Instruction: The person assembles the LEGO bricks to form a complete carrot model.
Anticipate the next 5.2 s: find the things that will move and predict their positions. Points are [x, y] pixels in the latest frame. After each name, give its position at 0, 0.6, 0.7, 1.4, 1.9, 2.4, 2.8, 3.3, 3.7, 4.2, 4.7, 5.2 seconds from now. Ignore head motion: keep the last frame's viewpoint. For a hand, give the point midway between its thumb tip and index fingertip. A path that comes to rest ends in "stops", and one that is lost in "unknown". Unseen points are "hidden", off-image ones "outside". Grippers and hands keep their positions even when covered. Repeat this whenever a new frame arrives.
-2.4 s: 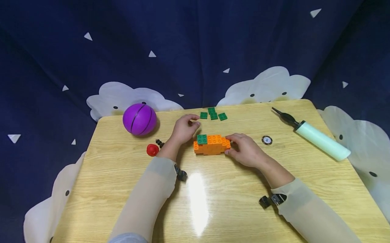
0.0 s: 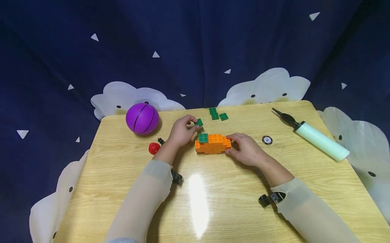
green square LEGO brick: [199, 123] [197, 124] [198, 125] [205, 130] [212, 134] [212, 137] stops
left hand: [200, 125] [199, 125] [200, 125] [207, 131] [214, 135] [214, 138] [214, 138] [214, 138] [211, 137] [200, 143] stops

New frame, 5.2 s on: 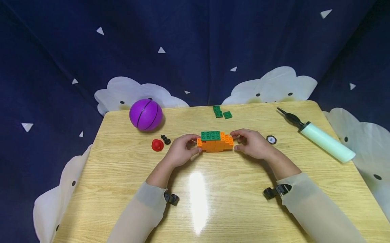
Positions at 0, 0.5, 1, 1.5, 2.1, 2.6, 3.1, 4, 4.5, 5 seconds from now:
green square LEGO brick: [227, 115] [227, 115] [227, 115] [227, 115] [227, 122] [227, 124] [227, 126] [231, 127] [230, 130] [228, 135]
right hand: [234, 141] [235, 130] [232, 122] [230, 119] [230, 124] [229, 125] [228, 125] [230, 128] [229, 131] [227, 134]

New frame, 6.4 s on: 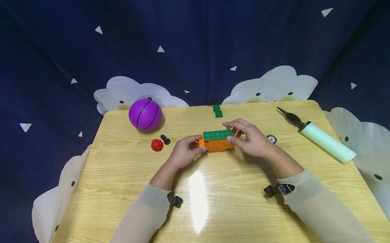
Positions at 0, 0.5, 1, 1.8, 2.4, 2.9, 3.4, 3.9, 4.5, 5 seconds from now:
green square LEGO brick: [219, 114] [219, 114] [219, 114] [219, 114] [221, 120] [224, 122] [225, 121] [228, 121] [230, 123] [233, 130]
right hand: [227, 132] [228, 121] [226, 116] [222, 116] [224, 121] [226, 124] [225, 121] [228, 121] [230, 123] [232, 129]

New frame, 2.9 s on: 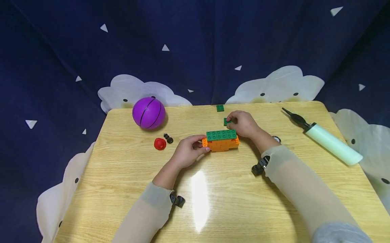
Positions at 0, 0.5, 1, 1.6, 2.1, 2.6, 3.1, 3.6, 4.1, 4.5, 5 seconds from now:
green square LEGO brick: [227, 122] [229, 121] [232, 121] [234, 123] [237, 131] [237, 134] [237, 134] [237, 134] [237, 133] [239, 133] [243, 133]
right hand: [229, 124] [228, 121] [232, 121] [235, 123] [236, 129] [236, 132] [235, 132] [236, 133] [236, 132] [236, 142] [241, 142]

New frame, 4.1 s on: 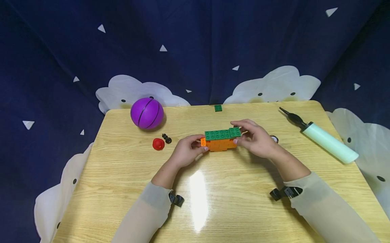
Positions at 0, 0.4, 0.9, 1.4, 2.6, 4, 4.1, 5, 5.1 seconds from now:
green square LEGO brick: [218, 108] [218, 108] [218, 108] [218, 108] [218, 108] [207, 124] [206, 125] [202, 129] [201, 128]
left hand: [208, 142] [209, 142] [212, 143] [207, 136] [218, 116] [206, 127] stops
right hand: [234, 131] [234, 142] stops

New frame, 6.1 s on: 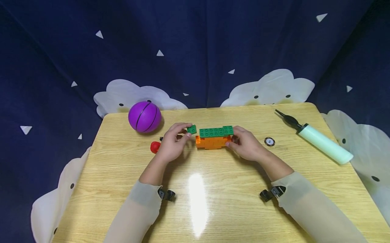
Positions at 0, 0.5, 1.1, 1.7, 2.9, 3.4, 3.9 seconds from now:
green square LEGO brick: [191, 130] [196, 130] [198, 131] stops
left hand: [193, 130] [197, 130] [201, 131] [203, 130] [202, 133] [201, 141] [201, 141]

